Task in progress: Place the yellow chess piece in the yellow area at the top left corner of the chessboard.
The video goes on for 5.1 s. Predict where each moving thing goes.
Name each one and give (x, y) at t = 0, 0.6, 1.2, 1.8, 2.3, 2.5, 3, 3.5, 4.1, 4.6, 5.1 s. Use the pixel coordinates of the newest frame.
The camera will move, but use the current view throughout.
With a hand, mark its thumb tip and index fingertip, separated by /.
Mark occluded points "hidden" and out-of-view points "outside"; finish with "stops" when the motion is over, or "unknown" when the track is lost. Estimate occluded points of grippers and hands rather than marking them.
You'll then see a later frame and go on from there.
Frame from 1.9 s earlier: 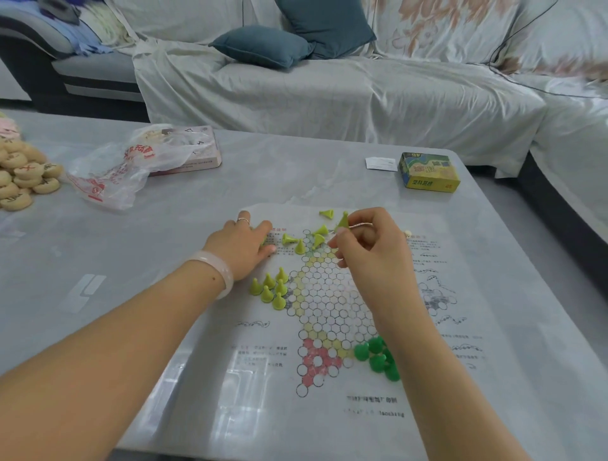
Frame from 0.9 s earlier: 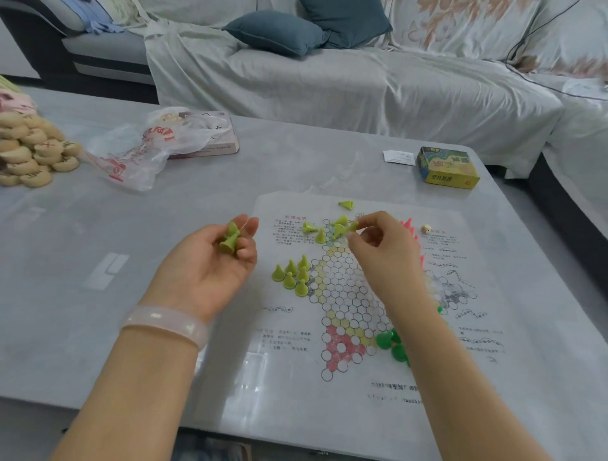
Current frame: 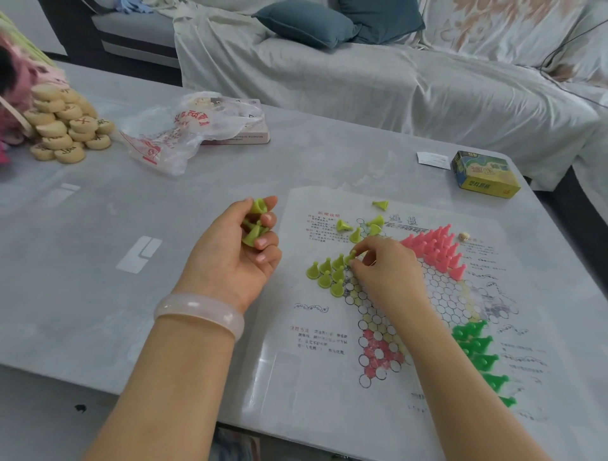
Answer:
yellow cone chess piece: (258, 206) (315, 224) (346, 232) (353, 272) stops
yellow cone chess piece: (252, 237) (296, 246) (307, 242) (306, 238) (304, 252) (304, 253) (329, 246) (341, 252) (368, 258) (351, 283) (350, 283)
left hand: (258, 201)/(278, 201) (311, 213)/(312, 229) (339, 237)/(335, 240) (314, 250)/(320, 241) (299, 249)/(312, 234) (299, 253)/(314, 236) (327, 255)/(339, 219) (331, 253)/(336, 203) (300, 249)/(322, 222) stops
right hand: (357, 257)/(352, 251) (362, 228)/(355, 220) (343, 249)/(341, 241) (358, 267)/(355, 263) (356, 268)/(353, 264) (358, 270)/(353, 262) (353, 243)/(345, 238) (347, 251)/(341, 244) (374, 252)/(370, 249) (356, 278)/(348, 274) (357, 277)/(350, 271)

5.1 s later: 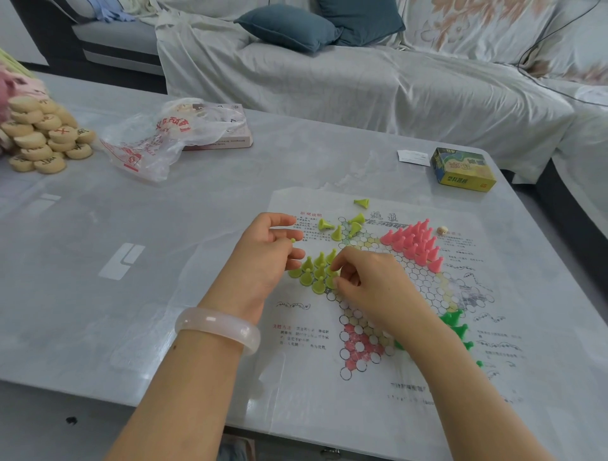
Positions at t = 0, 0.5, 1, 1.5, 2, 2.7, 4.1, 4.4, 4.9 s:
yellow cone chess piece: hidden hidden (373, 215) (431, 211) (426, 228) (355, 284) (331, 295) stops
yellow cone chess piece: (325, 225) (325, 225) (325, 225) (323, 224) (321, 223) (264, 227) (287, 215) (319, 233) (351, 255)
yellow cone chess piece: (337, 234) (337, 234) (337, 234) hidden hidden (255, 237) hidden hidden (331, 249)
left hand: (280, 246)/(297, 219) (319, 243)/(320, 213) (285, 225)/(300, 208) (342, 231)/(329, 217) (328, 226)/(324, 222) (266, 223)/(267, 226) (291, 208)/(295, 215) (340, 231)/(339, 243) (352, 245)/(360, 255)
right hand: (337, 274)/(330, 268) (324, 259)/(307, 239) (376, 223)/(372, 210) (444, 216)/(437, 201) (437, 229)/(428, 220) (357, 278)/(350, 273) (332, 292)/(334, 287) (359, 247)/(354, 228) (350, 260)/(345, 253)

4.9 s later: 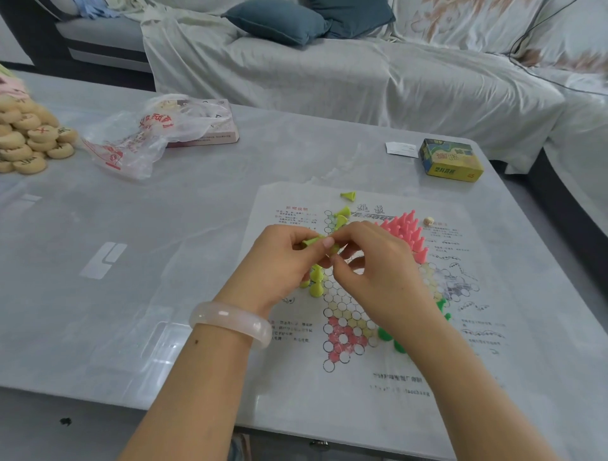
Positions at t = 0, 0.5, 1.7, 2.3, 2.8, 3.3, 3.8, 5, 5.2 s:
yellow cone chess piece: (332, 247) (344, 225) (328, 247) stops
yellow cone chess piece: (310, 241) hidden (289, 210) (335, 228) (447, 200) (445, 210) (394, 227) (328, 258) (328, 258)
yellow cone chess piece: (340, 222) (340, 222) (340, 222) (340, 222) (340, 222) (311, 216) (267, 206) (270, 201) (300, 223)
yellow cone chess piece: (343, 213) (343, 213) (343, 213) (343, 213) (343, 213) (315, 209) (273, 203) (276, 193) (309, 211)
left hand: (332, 237)/(341, 247) (278, 197)/(300, 213) (279, 201)/(296, 212) (331, 213)/(346, 220) (359, 193)/(358, 186) (347, 202)/(351, 204) (263, 190)/(269, 193) (270, 187)/(272, 191) (302, 208)/(305, 208)
right hand: (331, 252)/(325, 246) (345, 231)/(344, 220) (334, 218)/(326, 203) (331, 241)/(324, 238) (444, 204)/(435, 203) (446, 214)/(441, 215) (391, 228)/(392, 227) (339, 244)/(339, 241) (338, 214)/(331, 217)

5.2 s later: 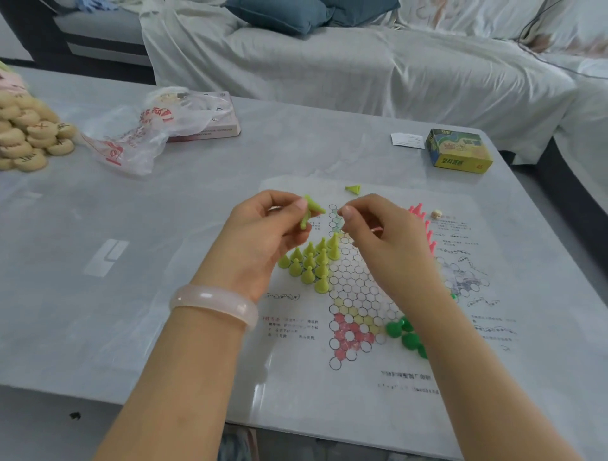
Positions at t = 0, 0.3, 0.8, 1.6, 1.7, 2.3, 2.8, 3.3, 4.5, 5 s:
yellow cone chess piece: (305, 219) (324, 207) (334, 218) (339, 259) (336, 262) stops
yellow cone chess piece: (313, 205) (316, 222) (324, 233) (308, 206) (311, 206) (313, 209) (317, 218) (397, 205) (360, 261) (336, 276)
yellow cone chess piece: (353, 189) (353, 189) (353, 189) (353, 189) (353, 189) (353, 189) (353, 189) hidden (316, 225) (303, 195)
left hand: (307, 203)/(310, 203) (316, 205)/(322, 206) (327, 216)/(338, 218) (305, 204)/(311, 191) (303, 197)/(310, 192) (305, 196)/(313, 196) (313, 203)/(320, 214) (378, 183)/(387, 203) (312, 221)/(313, 210) (302, 199)/(295, 184)
right hand: (343, 208)/(336, 211) (342, 212)/(327, 199) (338, 219)/(332, 206) (343, 254)/(342, 253) (340, 256)/(340, 255) (334, 259)/(335, 257) (343, 233)/(337, 219) (392, 203)/(393, 199) (363, 254)/(359, 252) (339, 268)/(336, 265)

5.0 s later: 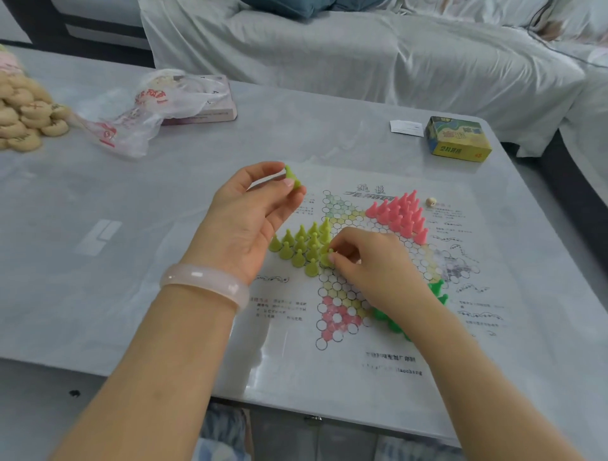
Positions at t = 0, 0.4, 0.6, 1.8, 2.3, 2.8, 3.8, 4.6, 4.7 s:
yellow cone chess piece: (292, 177) (288, 177) (289, 177) (337, 208) (334, 266) (325, 274) stops
left hand: (290, 180)/(283, 166) (289, 184)/(284, 170) (292, 185)/(287, 170) (340, 212)/(325, 184) (266, 189)/(281, 178) stops
right hand: (329, 252)/(326, 250) (326, 253)/(323, 252) (327, 254)/(323, 251) (339, 211)/(337, 203) (331, 263)/(325, 261) (325, 271)/(326, 269) (325, 272)/(322, 266) (331, 272)/(327, 264) (337, 265)/(333, 258)

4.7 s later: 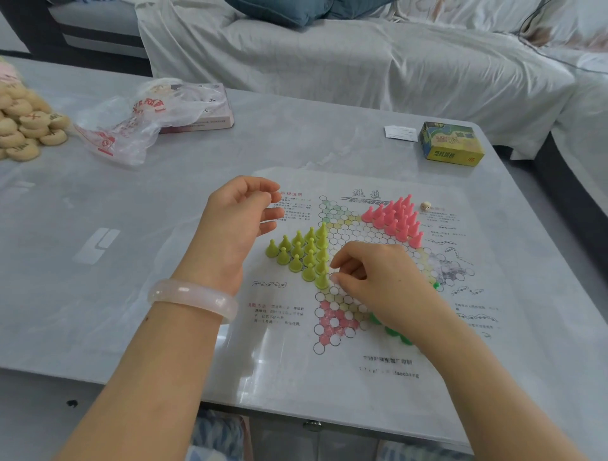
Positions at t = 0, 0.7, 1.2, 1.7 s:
small cream die: (426, 205) (426, 205) (425, 206) (394, 238)
left hand: (263, 198)/(280, 187) (293, 193)/(314, 185) (341, 228)/(349, 194) (337, 217)/(347, 190)
right hand: (334, 270)/(330, 263) (459, 224)/(446, 213) (428, 202)/(427, 192) (393, 242)/(389, 236)

